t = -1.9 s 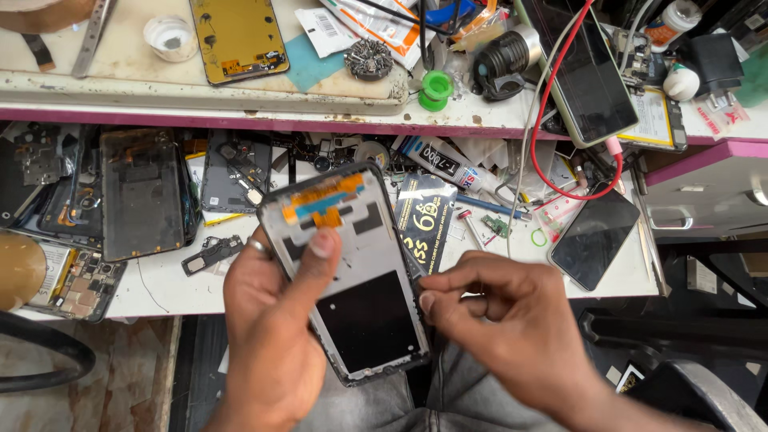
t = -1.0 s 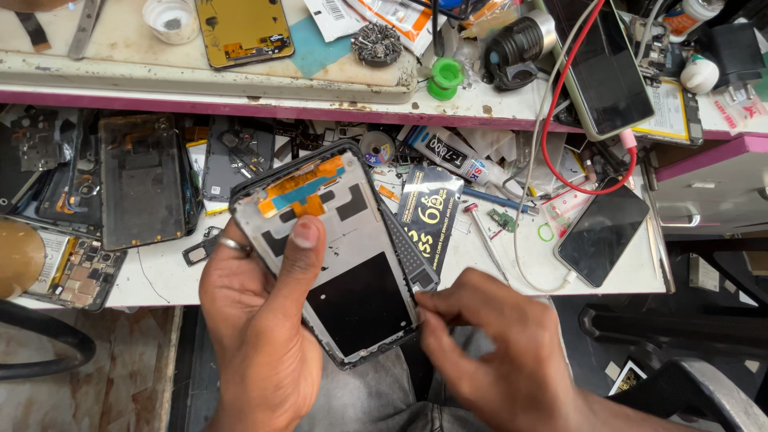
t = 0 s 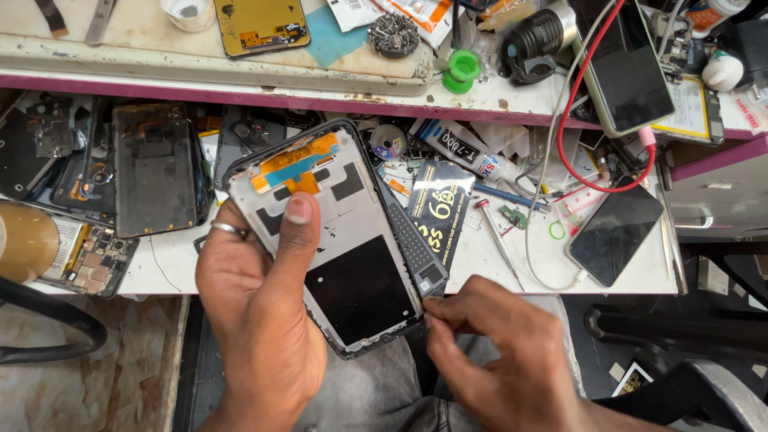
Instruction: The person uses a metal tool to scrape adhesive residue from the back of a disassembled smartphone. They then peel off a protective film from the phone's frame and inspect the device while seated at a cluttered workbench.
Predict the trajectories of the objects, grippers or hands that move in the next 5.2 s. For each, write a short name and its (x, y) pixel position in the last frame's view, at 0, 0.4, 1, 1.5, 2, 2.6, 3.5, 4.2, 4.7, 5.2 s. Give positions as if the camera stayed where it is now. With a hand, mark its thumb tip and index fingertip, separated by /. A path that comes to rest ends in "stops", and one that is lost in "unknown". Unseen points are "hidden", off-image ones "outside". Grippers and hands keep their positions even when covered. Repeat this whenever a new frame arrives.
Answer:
disassembled smartphone body with battery: (326, 240) (319, 232) (335, 238) (401, 308) (392, 321) (370, 322) (376, 317) (386, 322) (366, 319) (344, 310)
black plastic phone frame: hidden hidden hidden (423, 301) (413, 318) (479, 347) (474, 336) (480, 340) (449, 328) (407, 285)
left hand: (302, 207)/(293, 187) (264, 183)/(276, 169) (271, 191)/(292, 181) (376, 229)/(423, 244) (365, 225)/(450, 268) (369, 213)/(454, 236) (366, 209)/(449, 229) (382, 217)/(450, 247) (359, 206)/(424, 238) (299, 198)/(370, 210)
right hand: (435, 324)/(433, 306) (442, 302)/(428, 293) (456, 299)/(449, 288) (433, 307)/(441, 215) (425, 284)/(436, 218) (454, 254)/(442, 240) (454, 239)/(438, 228) (453, 263)/(438, 188) (509, 201)/(491, 156) (396, 372)/(397, 350)

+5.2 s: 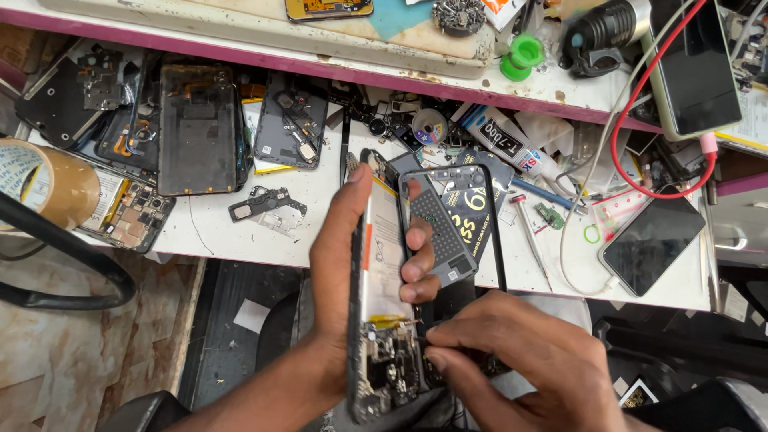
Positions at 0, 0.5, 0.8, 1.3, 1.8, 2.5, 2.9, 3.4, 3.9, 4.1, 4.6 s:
disassembled smartphone body with battery: (384, 288) (388, 296) (381, 298) (382, 301) (361, 271) (346, 251) (350, 254) (331, 214) (326, 197) (322, 195) (316, 198)
black plastic phone frame: (456, 270) (443, 265) (437, 270) (432, 270) (436, 263) (493, 210) (488, 215) (494, 212) stops
left hand: (354, 169)/(418, 191) (358, 183)/(403, 197) (346, 187)/(391, 201) (342, 191)/(383, 206) (315, 172)/(388, 181) (290, 151)/(359, 170) (300, 158)/(368, 173) (296, 162)/(362, 179) (287, 138)/(370, 159) (288, 138)/(364, 163) (283, 138)/(362, 163)
right hand: (434, 356)/(438, 333) (422, 361)/(423, 340) (418, 370)/(416, 355) (452, 377)/(427, 342) (550, 219)/(538, 207) (532, 234)/(559, 257) (516, 233)/(529, 228) (647, 160)/(637, 166) outside outside outside/(736, 93)

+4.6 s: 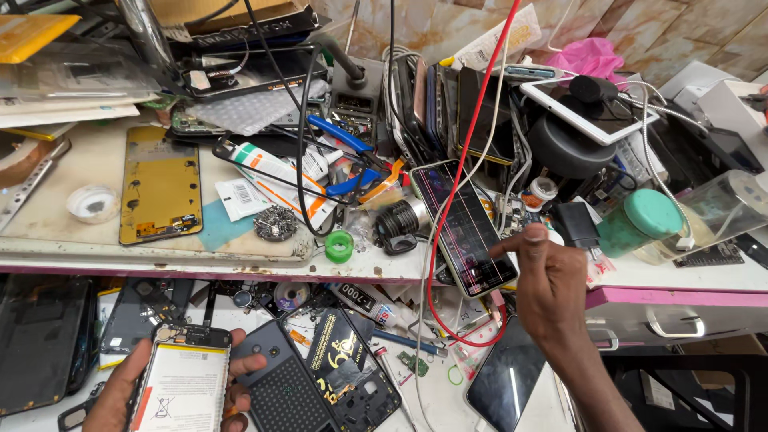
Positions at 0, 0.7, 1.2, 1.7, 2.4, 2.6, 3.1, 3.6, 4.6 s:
right hand: (534, 226)/(495, 252) (515, 221)/(483, 251) (515, 224)/(481, 252) (515, 223)/(484, 248) (511, 223)/(482, 253) (510, 223)/(485, 258) (510, 223)/(482, 251) (508, 223)/(481, 254) (508, 224)/(478, 240)

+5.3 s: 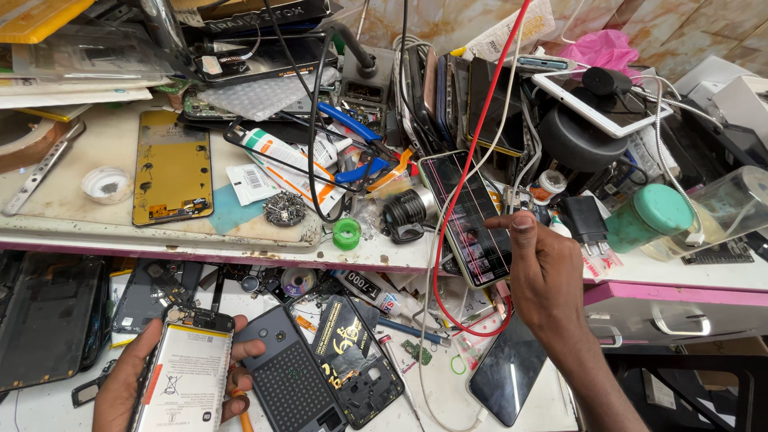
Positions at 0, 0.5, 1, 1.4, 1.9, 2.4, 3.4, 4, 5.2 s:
disassembled smartphone body with battery: (188, 374) (189, 374) (189, 374) (189, 375) (188, 374) (189, 375) (202, 377) (244, 404) outside
left hand: (153, 320)/(238, 322) (154, 319)/(239, 323) (155, 320)/(240, 324) (155, 319)/(239, 323) (154, 320)/(239, 323) (151, 323)/(239, 324) (169, 325)/(258, 332) (217, 348)/(269, 344) (257, 371)/outside
right hand: (520, 212)/(490, 225) (527, 210)/(495, 240) (520, 209)/(491, 242) (525, 210)/(493, 242) (540, 207)/(503, 242) (546, 207)/(505, 243) (552, 207)/(514, 246) (476, 260)/(475, 235) outside/(332, 376)

